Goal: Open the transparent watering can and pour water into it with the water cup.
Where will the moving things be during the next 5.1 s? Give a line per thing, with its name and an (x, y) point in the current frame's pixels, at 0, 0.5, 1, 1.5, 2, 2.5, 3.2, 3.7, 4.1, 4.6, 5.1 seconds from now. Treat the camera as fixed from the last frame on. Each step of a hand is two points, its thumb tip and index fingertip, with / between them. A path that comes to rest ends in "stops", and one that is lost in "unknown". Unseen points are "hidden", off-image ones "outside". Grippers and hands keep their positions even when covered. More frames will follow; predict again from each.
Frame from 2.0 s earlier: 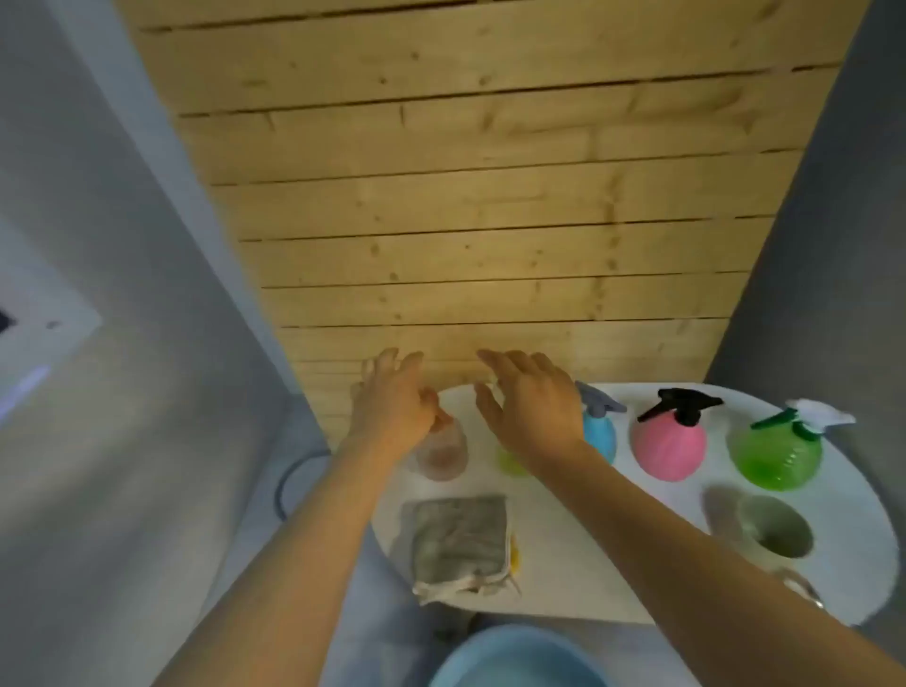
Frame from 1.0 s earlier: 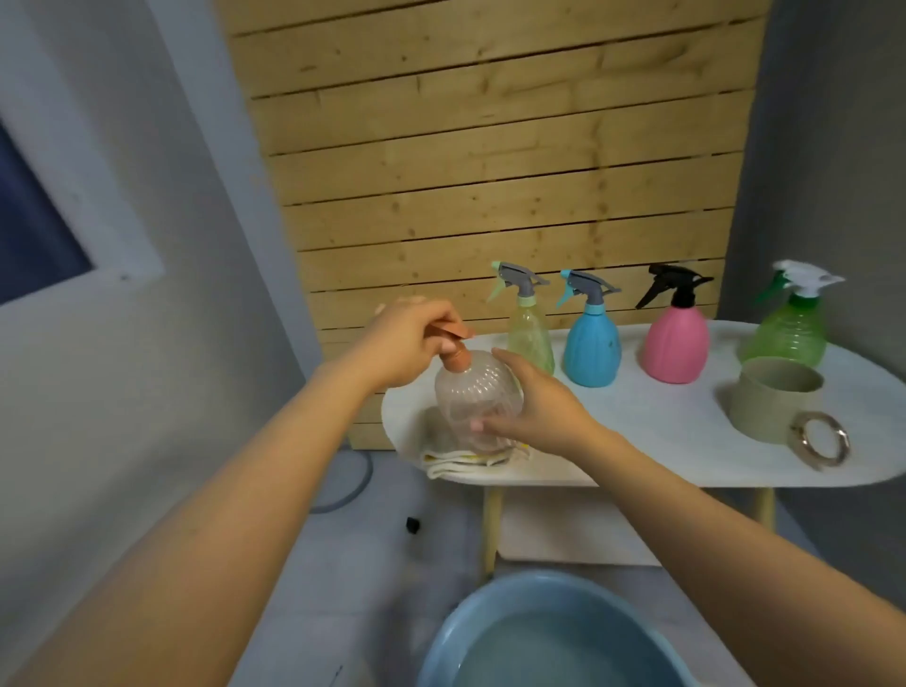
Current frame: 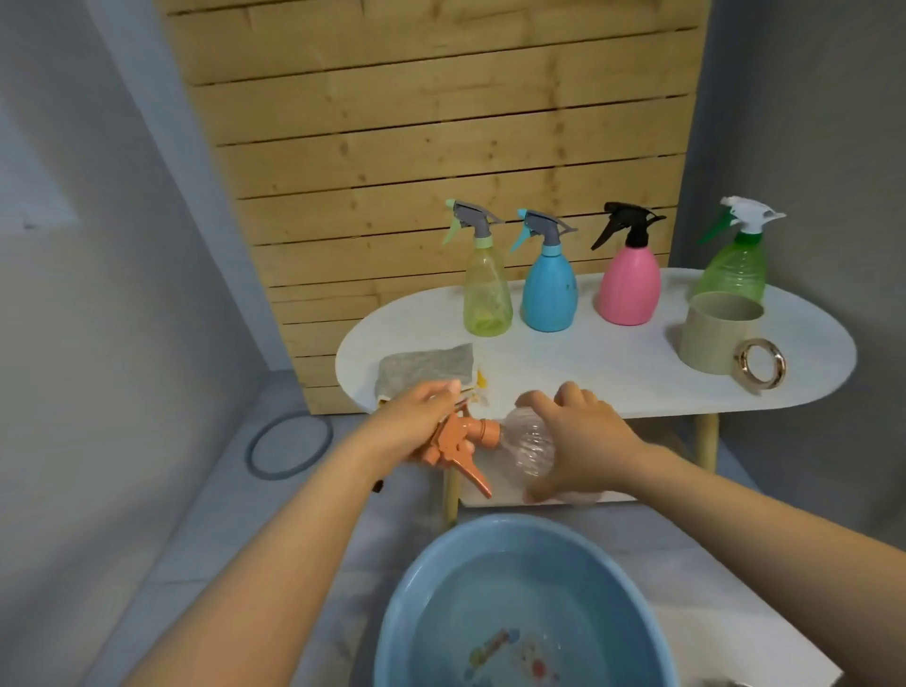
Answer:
transparent ribbed spray bottle: (541, 449) (556, 468) (588, 465) (625, 453) (614, 440) (603, 409) (631, 385) (650, 395) (566, 465) (475, 588) (477, 661)
orange spray nozzle with tube: (456, 439) (468, 436) (485, 436) (415, 393) (481, 385) (530, 378) stops
beige cup with gold ring handle: (721, 333) (721, 333) (721, 333) (721, 333) (721, 333) (721, 333) (721, 333) (717, 343) (621, 409) (547, 563) (544, 602)
left hand: (462, 382)/(470, 396) (473, 394)/(464, 436) (495, 413)/(485, 427) (404, 362)/(431, 388) (477, 373)/(486, 383) (533, 388)/(554, 371) (649, 391)/(594, 332) (667, 404)/(609, 338) (591, 476)/(533, 392) (504, 585)/(453, 524) (508, 661)/(442, 614)
right hand: (524, 491)/(517, 397) (538, 511)/(517, 414) (568, 504)/(547, 411) (597, 483)/(602, 399) (579, 450)/(609, 389) (573, 396)/(598, 357) (730, 345)/(750, 330) (763, 358)/(748, 370) (682, 370)/(695, 420) (569, 543)/(595, 583) (564, 642)/(578, 646)

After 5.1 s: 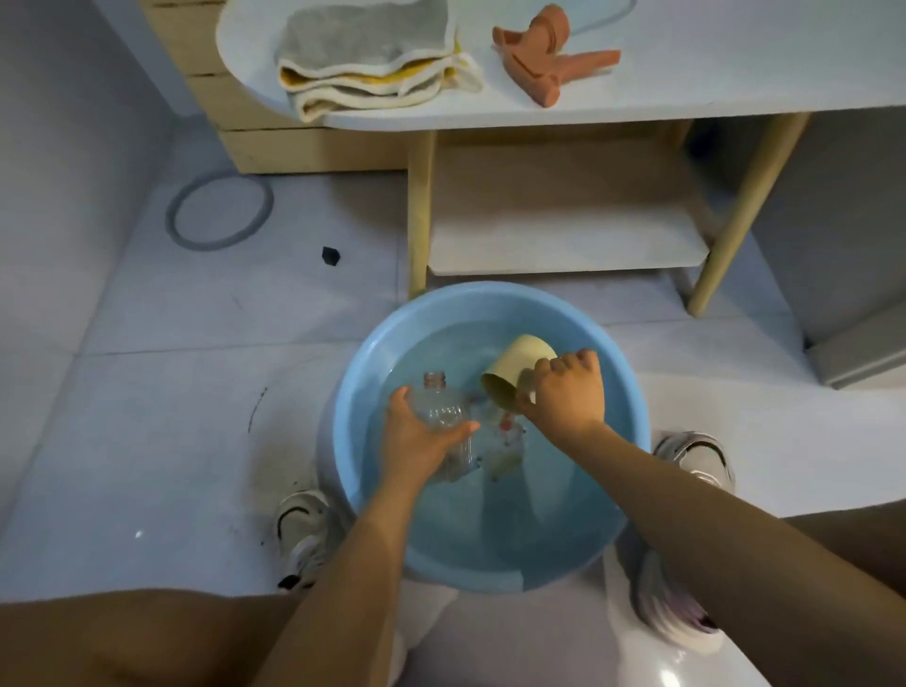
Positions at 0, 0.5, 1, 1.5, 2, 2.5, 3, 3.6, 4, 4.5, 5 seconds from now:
transparent ribbed spray bottle: (443, 422) (442, 425) (453, 406) (467, 391) stops
beige cup with gold ring handle: (518, 371) (508, 411) (520, 374) (499, 316) (500, 312) (497, 309) (496, 306) (493, 302) (492, 301) (487, 298) (481, 298)
left hand: (477, 422)/(406, 382) (475, 425)/(415, 389) (488, 421)/(429, 369) (506, 407)/(442, 351) (507, 404)/(445, 348) (507, 403)/(446, 349) (505, 402)/(442, 347) (505, 404)/(443, 350) (503, 405)/(442, 351) (508, 407)/(451, 356) (508, 406)/(451, 355)
right hand: (537, 405)/(552, 409) (520, 410)/(541, 429) (545, 375)/(569, 400) (530, 321)/(567, 349) (518, 318)/(565, 345) (516, 319)/(557, 342) (515, 316)/(556, 338) (507, 317)/(544, 326) (507, 318)/(544, 325) (505, 324)/(544, 323) (505, 329)/(545, 324)

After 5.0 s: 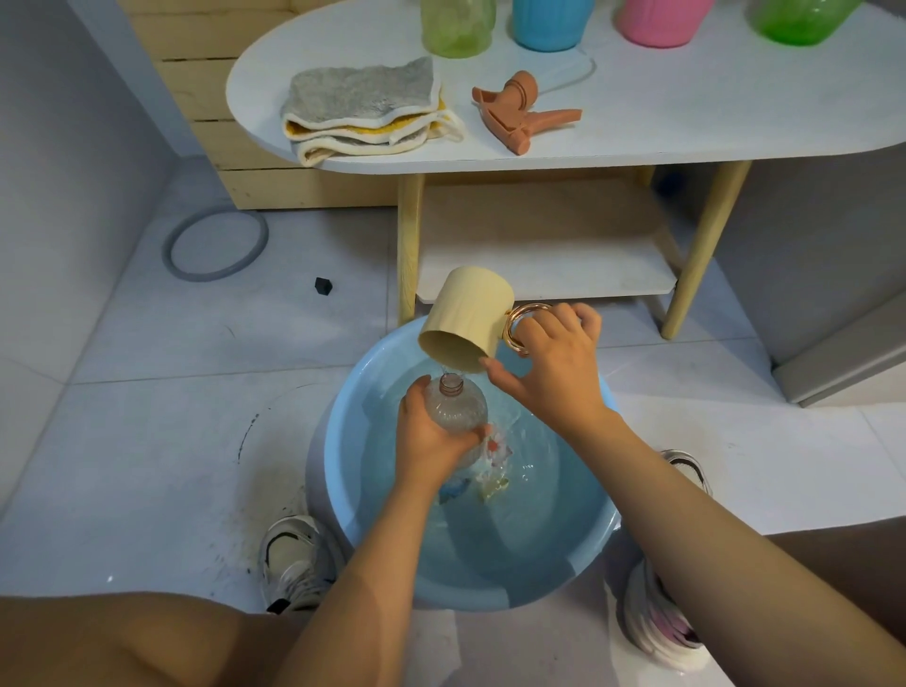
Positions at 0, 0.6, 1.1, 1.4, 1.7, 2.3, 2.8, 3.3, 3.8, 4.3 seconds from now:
transparent ribbed spray bottle: (456, 414) (457, 420) (463, 418) (450, 422) (447, 424) (440, 424) (451, 419) stops
beige cup with gold ring handle: (466, 320) (522, 363) (508, 377) (520, 387) (519, 397) (511, 372) (484, 337) (476, 334) stops
left hand: (494, 423)/(439, 376) (484, 411)/(431, 384) (486, 417)/(429, 380) (482, 423)/(431, 393) (474, 427)/(429, 398) (470, 427)/(425, 392) (482, 428)/(434, 388) (487, 417)/(437, 383) stops
right hand: (488, 348)/(526, 344) (540, 360)/(559, 395) (523, 373)/(539, 412) (522, 385)/(546, 406) (525, 413)/(530, 420) (528, 370)/(560, 394) (507, 339)/(550, 362) (492, 342)/(526, 355) (491, 341)/(525, 349) (487, 341)/(524, 347)

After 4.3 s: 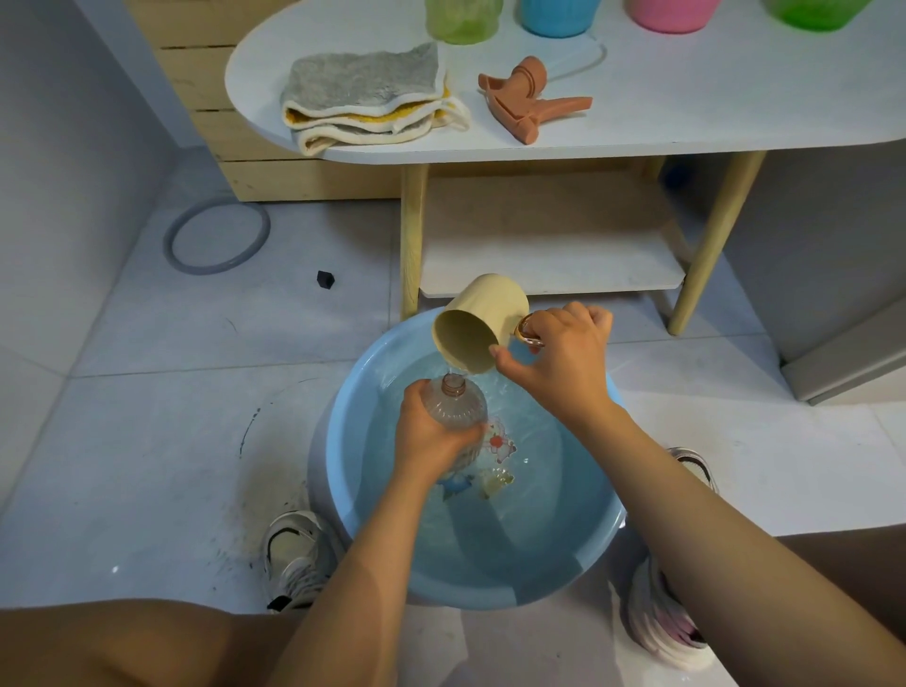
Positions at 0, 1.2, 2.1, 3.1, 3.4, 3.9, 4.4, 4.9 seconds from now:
beige cup with gold ring handle: (480, 323) (470, 321) (539, 372) (510, 378) (492, 345) (482, 339) (479, 336) (479, 331)
right hand: (492, 337)/(529, 343) (491, 346)/(526, 340) (540, 398)/(567, 403) (535, 373)/(570, 391) (515, 344)/(555, 365) (493, 345)/(535, 357) (490, 345)/(529, 353) (488, 342)/(525, 347)

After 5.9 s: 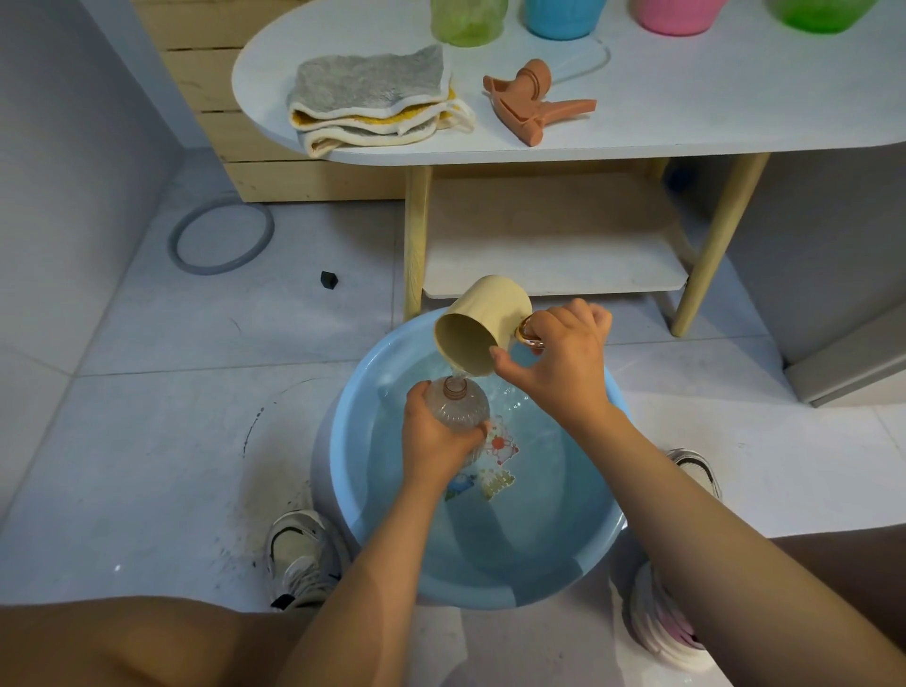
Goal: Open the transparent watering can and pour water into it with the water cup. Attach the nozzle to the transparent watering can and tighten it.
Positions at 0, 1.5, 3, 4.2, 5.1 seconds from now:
transparent ribbed spray bottle: (457, 412) (457, 413) (436, 355) (696, 18) (686, 21)
beige cup with gold ring handle: (481, 326) (467, 323) (554, 297) outside outside
left hand: (491, 420)/(443, 382) (489, 417)/(443, 384) (474, 365)/(415, 302) (736, 24)/outside (598, 89)/(552, 72)
right hand: (492, 341)/(529, 342) (487, 347)/(522, 339) (573, 262)/(623, 308) (837, 26)/(841, 59) outside

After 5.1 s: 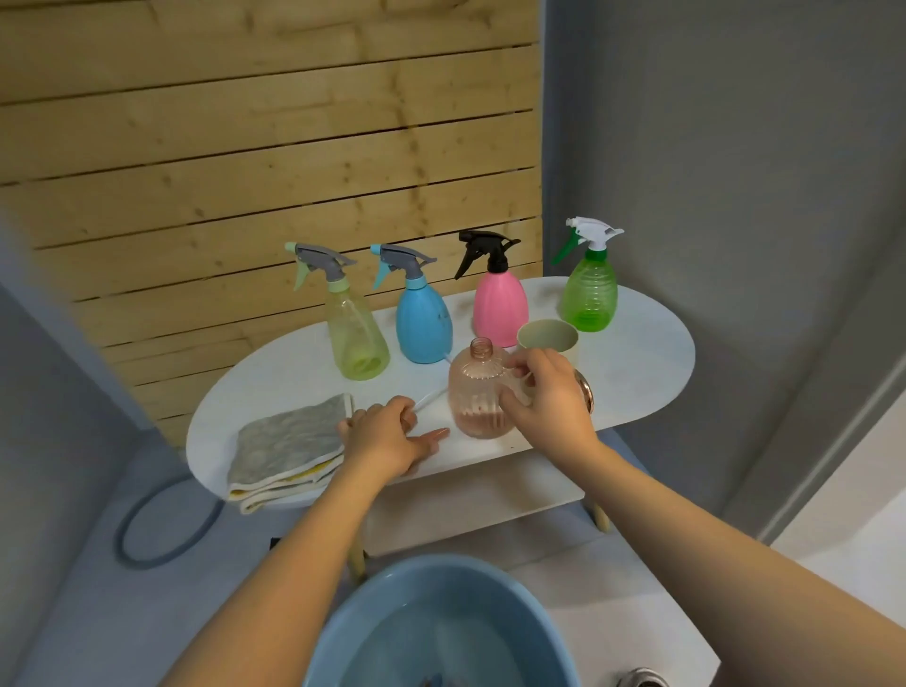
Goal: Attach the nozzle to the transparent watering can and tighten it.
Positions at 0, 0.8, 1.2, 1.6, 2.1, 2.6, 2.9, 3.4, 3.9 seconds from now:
orange spray nozzle with tube: (411, 436) (334, 408) (411, 340) (418, 346) (457, 322) (487, 326) (489, 324) (485, 334) (481, 343)
left hand: (446, 430)/(416, 417) (357, 415)/(359, 372) (418, 345)/(412, 321) (425, 344)/(421, 347) (462, 289)/(458, 307) (487, 347)/(464, 315) (492, 344)/(472, 330) (479, 348)/(473, 320) (473, 358)/(478, 335)
right hand: (504, 387)/(506, 363) (466, 333)/(459, 326) (497, 314)/(488, 307) (495, 339)/(486, 329) (455, 346)/(451, 312) (493, 324)/(490, 333) (493, 329)/(495, 350) (487, 339)/(471, 329) (472, 348)/(475, 331)

